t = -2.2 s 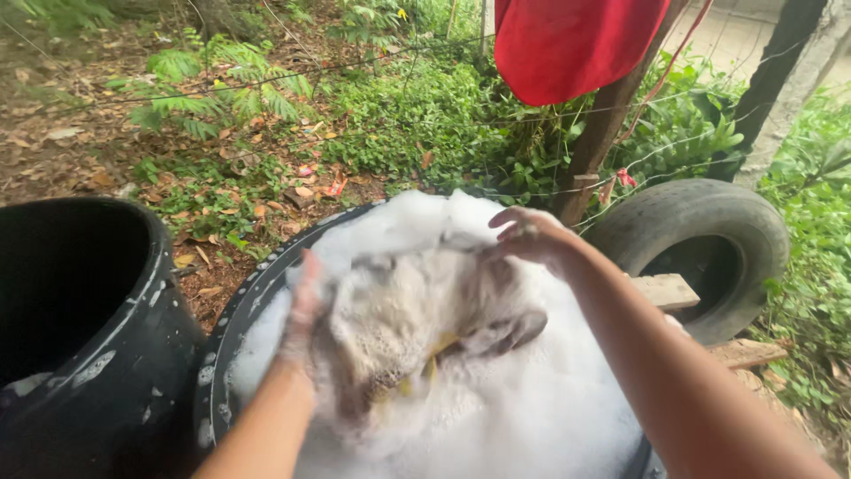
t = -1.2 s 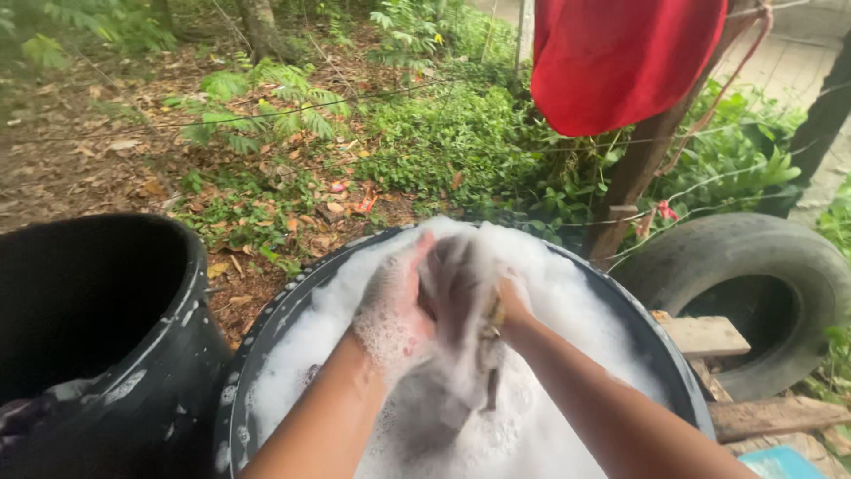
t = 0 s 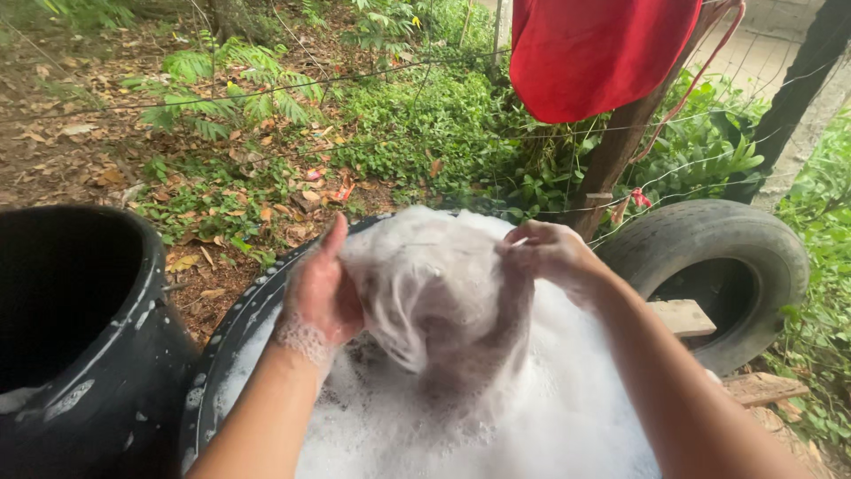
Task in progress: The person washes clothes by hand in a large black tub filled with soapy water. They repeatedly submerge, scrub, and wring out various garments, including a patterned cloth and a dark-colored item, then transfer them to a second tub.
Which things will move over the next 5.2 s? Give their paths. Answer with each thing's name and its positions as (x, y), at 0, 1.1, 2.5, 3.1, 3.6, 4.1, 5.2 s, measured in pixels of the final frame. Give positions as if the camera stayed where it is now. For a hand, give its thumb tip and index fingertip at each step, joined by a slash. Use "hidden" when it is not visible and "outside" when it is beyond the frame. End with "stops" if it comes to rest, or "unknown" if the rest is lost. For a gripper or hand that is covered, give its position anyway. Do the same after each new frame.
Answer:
light grey-beige garment: (439, 299) (430, 303) (434, 306) (443, 316) (423, 307) (423, 340) (429, 364)
left hand: (362, 223)/(416, 259) (462, 254)/(473, 260) (462, 236)/(476, 229) (422, 236)/(431, 242) (314, 226)/(362, 239) (391, 320)/(390, 332) (414, 363)/(418, 371)
right hand: (501, 253)/(500, 246) (419, 262)/(424, 237) (415, 277)/(428, 246) (476, 332)/(478, 312) (503, 245)/(500, 216) (446, 316)/(468, 298) (473, 305)/(465, 303)

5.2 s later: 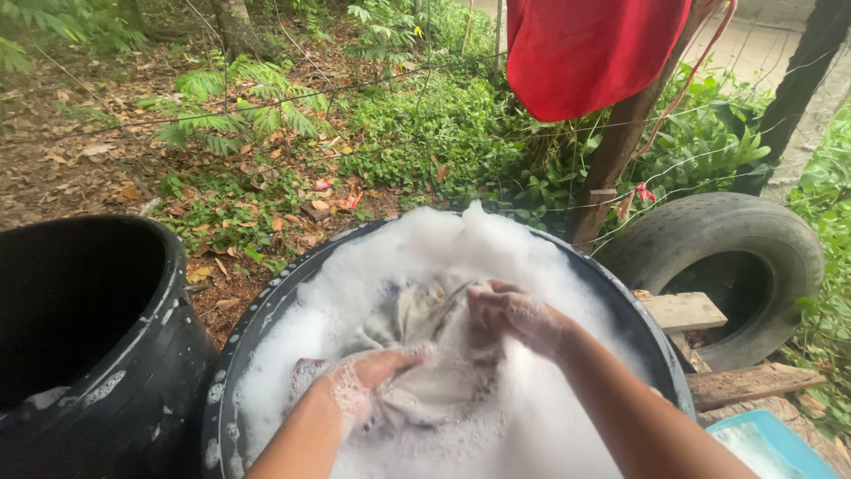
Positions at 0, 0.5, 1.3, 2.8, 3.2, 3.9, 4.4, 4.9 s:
light grey-beige garment: (432, 353) (439, 308) (453, 308) (430, 305) (430, 285) (428, 309) (429, 332) (445, 312)
left hand: (418, 351)/(422, 360) (385, 205)/(410, 198) (443, 232)/(474, 240) (407, 258)/(432, 251) (390, 185)/(442, 202) (318, 211)/(413, 246) (395, 249)/(413, 251) (412, 237)/(445, 244)
right hand: (473, 294)/(465, 293) (443, 312)/(435, 283) (447, 259)/(450, 234) (408, 249)/(412, 244) (430, 271)/(457, 242) (513, 247)/(494, 250) (424, 309)/(444, 268) (410, 240)/(415, 236)

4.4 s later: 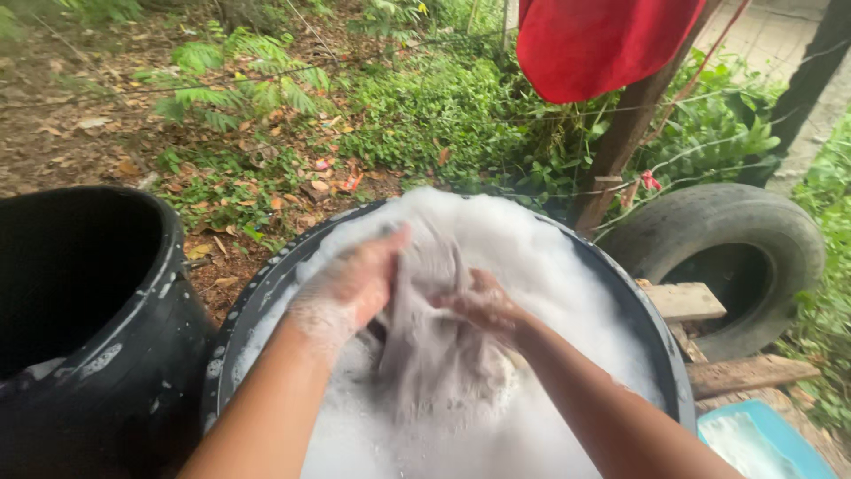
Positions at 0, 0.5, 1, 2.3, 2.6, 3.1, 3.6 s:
light grey-beige garment: (432, 326) (448, 306) (435, 304) (439, 311) (450, 317) (441, 345) (418, 303)
left hand: (400, 242)/(418, 245) (418, 231)/(450, 238) (395, 207)/(430, 212) (395, 247)/(438, 222) (439, 223)/(484, 238) (432, 278)/(435, 280) (427, 233)/(440, 236)
right hand: (427, 303)/(448, 263) (415, 233)/(420, 229) (452, 234)/(457, 240) (424, 250)/(429, 242) (456, 252)/(461, 240) (445, 313)/(425, 256) (415, 252)/(422, 222)

